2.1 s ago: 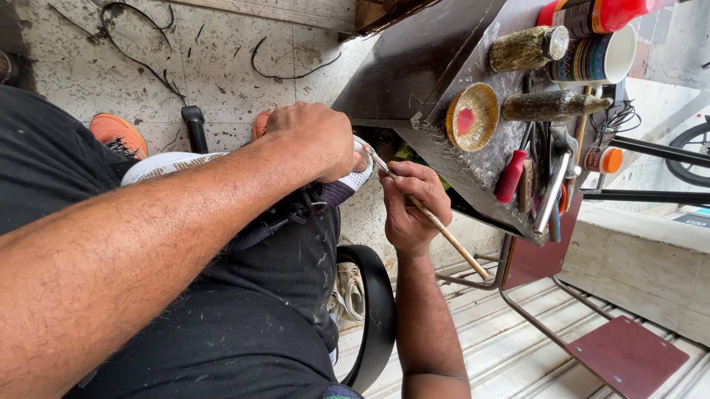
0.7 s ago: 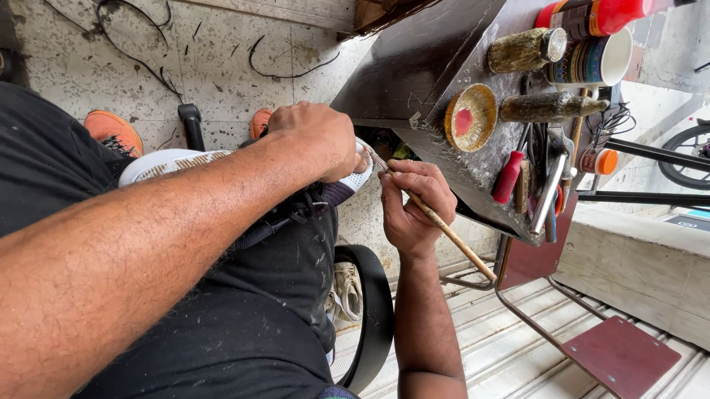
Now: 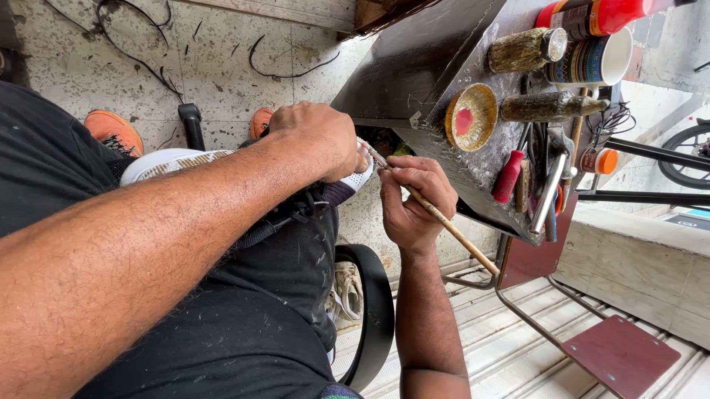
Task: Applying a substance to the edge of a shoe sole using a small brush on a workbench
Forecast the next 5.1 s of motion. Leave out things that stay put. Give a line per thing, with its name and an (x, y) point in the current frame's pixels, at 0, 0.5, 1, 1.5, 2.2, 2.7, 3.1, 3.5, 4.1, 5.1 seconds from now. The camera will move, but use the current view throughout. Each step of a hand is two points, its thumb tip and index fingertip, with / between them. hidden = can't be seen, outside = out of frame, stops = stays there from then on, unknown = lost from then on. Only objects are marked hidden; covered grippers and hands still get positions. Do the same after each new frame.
dark sneaker with white toe: (277, 212) (278, 209) (281, 207) (280, 209) (260, 235) (257, 238) (263, 237) (258, 234) (262, 232) (214, 223)
small wooden-handled brush: (429, 208) (437, 211) (431, 218) (424, 211) (393, 169) (378, 167) (369, 151) (388, 143) (388, 165) (372, 187)
left hand: (363, 154)/(332, 142) (366, 155)/(331, 141) (366, 153)/(328, 141) (367, 155)/(329, 142) (356, 252)/(343, 153) (346, 225)/(344, 141) (348, 226)/(347, 136) (349, 223)/(341, 129) (350, 228)/(342, 123) (344, 236)/(326, 164)
right hand: (383, 167)/(393, 176) (395, 170)/(398, 178) (390, 172)/(391, 181) (390, 167)/(388, 178) (372, 188)/(352, 183) (352, 181)/(341, 183) (347, 178)/(351, 184) (355, 174)/(355, 172) (373, 191)/(358, 162) (355, 194)/(337, 203)

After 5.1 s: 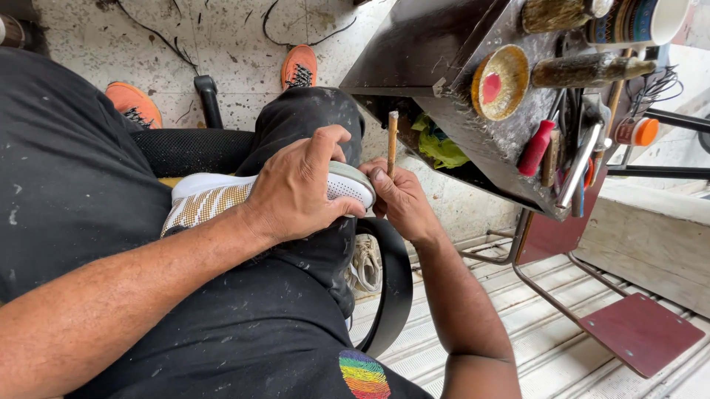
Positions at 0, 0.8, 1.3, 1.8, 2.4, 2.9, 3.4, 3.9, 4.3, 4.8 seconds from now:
dark sneaker with white toe: (235, 197) (238, 199) (267, 233) (269, 226) (297, 201) (292, 192) (290, 194) (290, 194) (285, 202) (287, 202)
small wooden-handled brush: (392, 161) (390, 174) (410, 241) (422, 227) (562, 203) (586, 169) (568, 112) (535, 137) (525, 158) (438, 184)
left hand: (364, 211)/(345, 137) (361, 206)/(338, 140) (362, 194)/(342, 130) (357, 188)/(333, 124) (386, 153)/(352, 119) (355, 136)/(340, 114) (354, 130)/(333, 112) (356, 128)/(334, 110) (353, 132)/(330, 114) (348, 133)/(331, 108)
right hand: (374, 168)/(356, 177) (373, 177)/(350, 179) (374, 238)/(382, 246) (397, 238)/(406, 255) (532, 181)/(487, 182) (529, 138)/(534, 135) (524, 98)/(538, 85) (538, 127)/(537, 126) (516, 141)/(519, 137) (389, 154)/(400, 157)

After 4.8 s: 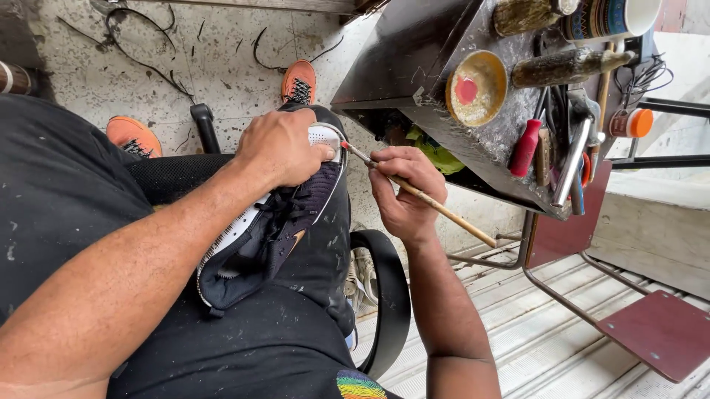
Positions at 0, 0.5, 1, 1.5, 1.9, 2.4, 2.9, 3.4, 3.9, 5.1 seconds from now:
small wooden-handled brush: (418, 194) (404, 189) (402, 204) (397, 191) (388, 189) (413, 199) (401, 179) (413, 186) (414, 187) (391, 185)
right hand: (368, 168)/(378, 170) (360, 156)/(364, 163) (363, 167)/(361, 179) (358, 155)/(359, 166) (354, 155)/(354, 164) (366, 165)/(369, 175) (356, 150)/(361, 159) (368, 156)/(370, 165) (367, 166)/(371, 174) (355, 169)/(360, 174)

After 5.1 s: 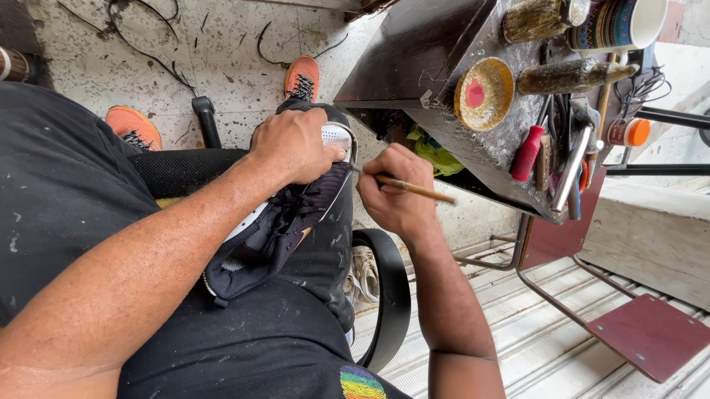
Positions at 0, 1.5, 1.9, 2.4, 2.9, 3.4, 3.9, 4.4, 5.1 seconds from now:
dark sneaker with white toe: (283, 216) (310, 193) (306, 189) stops
small wooden-handled brush: (401, 184) (515, 155) (496, 182) (422, 165) (419, 163) (425, 159) (424, 159) (410, 162) (421, 163)
left hand: (343, 150)/(321, 130) (350, 131)/(319, 95) (333, 133)/(306, 101) (339, 127)/(309, 91) (340, 127)/(308, 92) (338, 131)/(307, 98) stops
right hand: (365, 167)/(371, 173) (534, 144)/(520, 141) (463, 165)/(478, 168) (383, 131)/(388, 139) (381, 136)/(382, 148) (385, 134)/(387, 146) (383, 131)/(386, 143) (375, 126)/(375, 139) (382, 139)/(385, 148)

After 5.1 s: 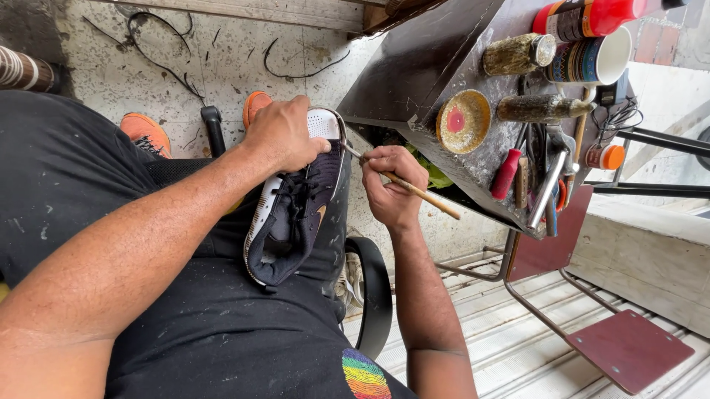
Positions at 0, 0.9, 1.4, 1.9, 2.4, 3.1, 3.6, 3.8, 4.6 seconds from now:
dark sneaker with white toe: (296, 199) (298, 199) (301, 203) (281, 217) (288, 232) (301, 247) (297, 254) (306, 265) (309, 253)
small wooden-handled brush: (399, 181) (380, 188) (403, 161) (383, 163) (391, 163) (391, 158) (395, 167) (388, 174) (428, 216)
left hand: (330, 150)/(302, 118) (333, 146)/(304, 112) (337, 164)/(324, 121) (327, 186)/(308, 143) (347, 184)/(328, 158) (380, 211)/(356, 180) (381, 210)/(358, 186) (392, 225)/(370, 196) (381, 252)/(383, 207)
right hand: (366, 158)/(368, 167) (357, 168)/(355, 175) (379, 158)/(354, 140) (341, 165)/(330, 164) (356, 163)/(354, 185) (376, 167)/(380, 188) (373, 180)/(382, 200) (381, 198)/(394, 211) (396, 296)/(361, 184)

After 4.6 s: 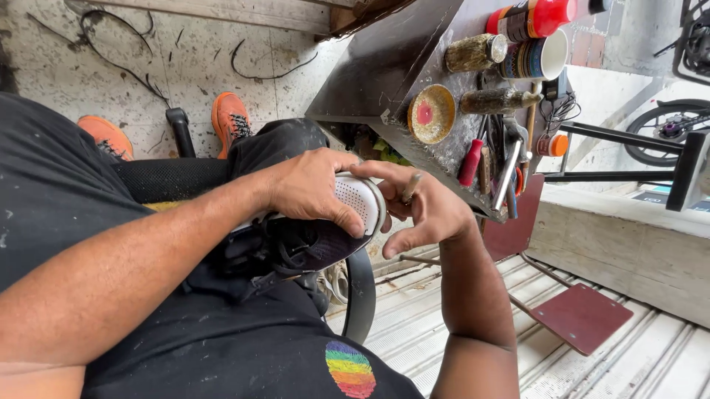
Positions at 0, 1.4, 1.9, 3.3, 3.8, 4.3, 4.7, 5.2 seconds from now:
dark sneaker with white toe: (297, 236) (277, 225) (274, 252) (267, 207) stops
small wooden-handled brush: (407, 193) (416, 163) (363, 141) (374, 163) (382, 160) (468, 199) (431, 195) (444, 196)
left hand: (366, 230)/(364, 191) (345, 196)/(337, 164) (359, 207)/(334, 178) (316, 169)/(304, 115) (319, 172)/(303, 117) (311, 167)/(294, 122) (319, 182)/(286, 111) (307, 180)/(285, 115)
right hand: (382, 268)/(344, 168) (390, 163)/(377, 149) (343, 169)/(335, 159) (328, 166)/(340, 148) (359, 160)/(354, 150) (452, 174)/(441, 176) (399, 175)/(399, 171) (410, 171)/(421, 178)

